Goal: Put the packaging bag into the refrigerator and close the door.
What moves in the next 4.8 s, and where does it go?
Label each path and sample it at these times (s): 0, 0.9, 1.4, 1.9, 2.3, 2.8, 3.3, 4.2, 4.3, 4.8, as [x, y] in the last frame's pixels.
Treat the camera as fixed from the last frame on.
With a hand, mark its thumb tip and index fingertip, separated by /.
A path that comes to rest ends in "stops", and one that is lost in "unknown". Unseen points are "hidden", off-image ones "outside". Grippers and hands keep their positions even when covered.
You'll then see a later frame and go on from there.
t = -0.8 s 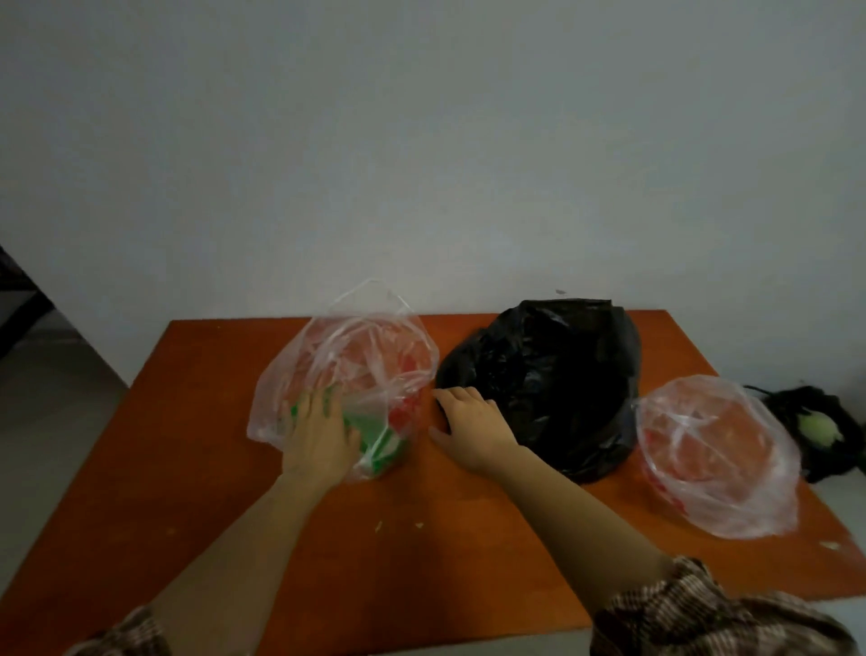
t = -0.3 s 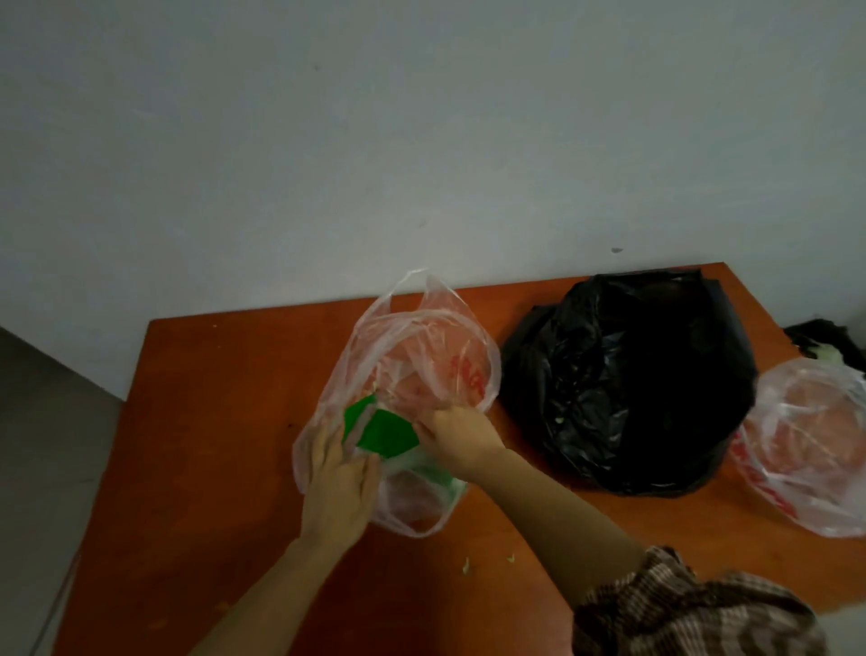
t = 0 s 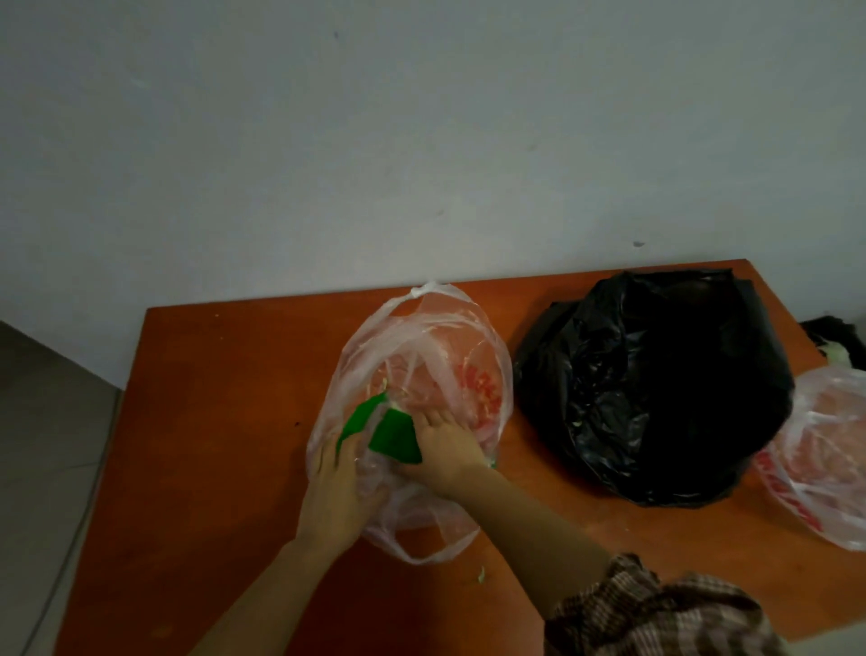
green and white food packaging bag: [390, 436] [436, 417] [655, 377] outside hidden hidden hidden hidden hidden hidden
clear plastic bag with red print: [413, 413] [403, 428] [494, 440] [589, 590] hidden hidden hidden hidden hidden hidden
left hand: [386, 480]/[365, 422] [389, 490]/[354, 419] [465, 418]/[440, 428] outside/[846, 564] outside unknown
right hand: [399, 461]/[414, 412] [429, 411]/[432, 375] [691, 346]/[689, 302] outside unknown

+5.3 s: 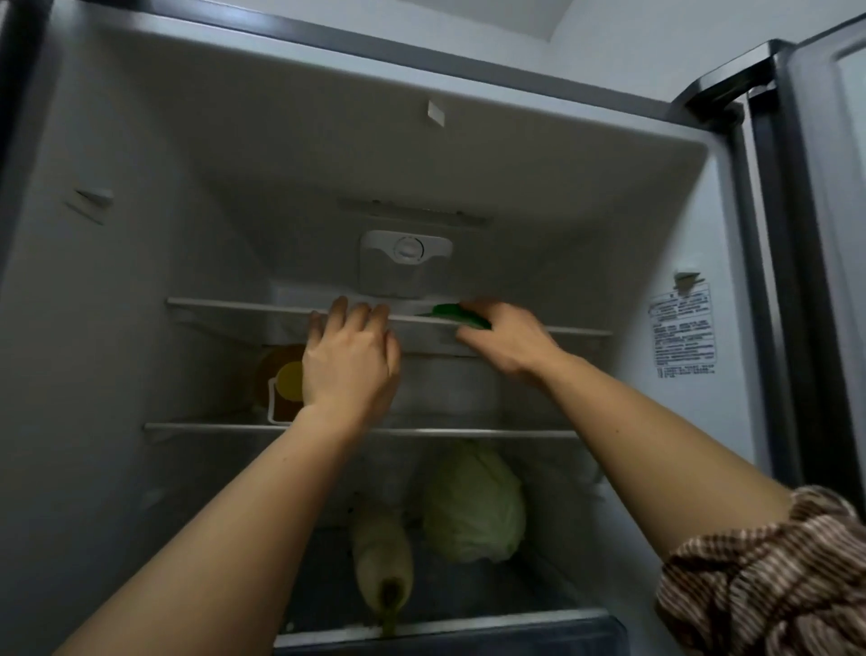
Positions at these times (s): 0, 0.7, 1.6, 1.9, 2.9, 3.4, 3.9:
green and white food packaging bag: [457, 315] [540, 304] [540, 304] [540, 304] [540, 304] hidden hidden
left refrigerator door: hidden hidden hidden hidden outside [25, 558] [77, 561]
right refrigerator door: [834, 284] [834, 284] outside outside outside [851, 594] [758, 570]
left hand: [392, 331]/[385, 302] [490, 611]/[406, 486] unknown
right hand: [455, 326]/[456, 307] outside/[818, 495] unknown

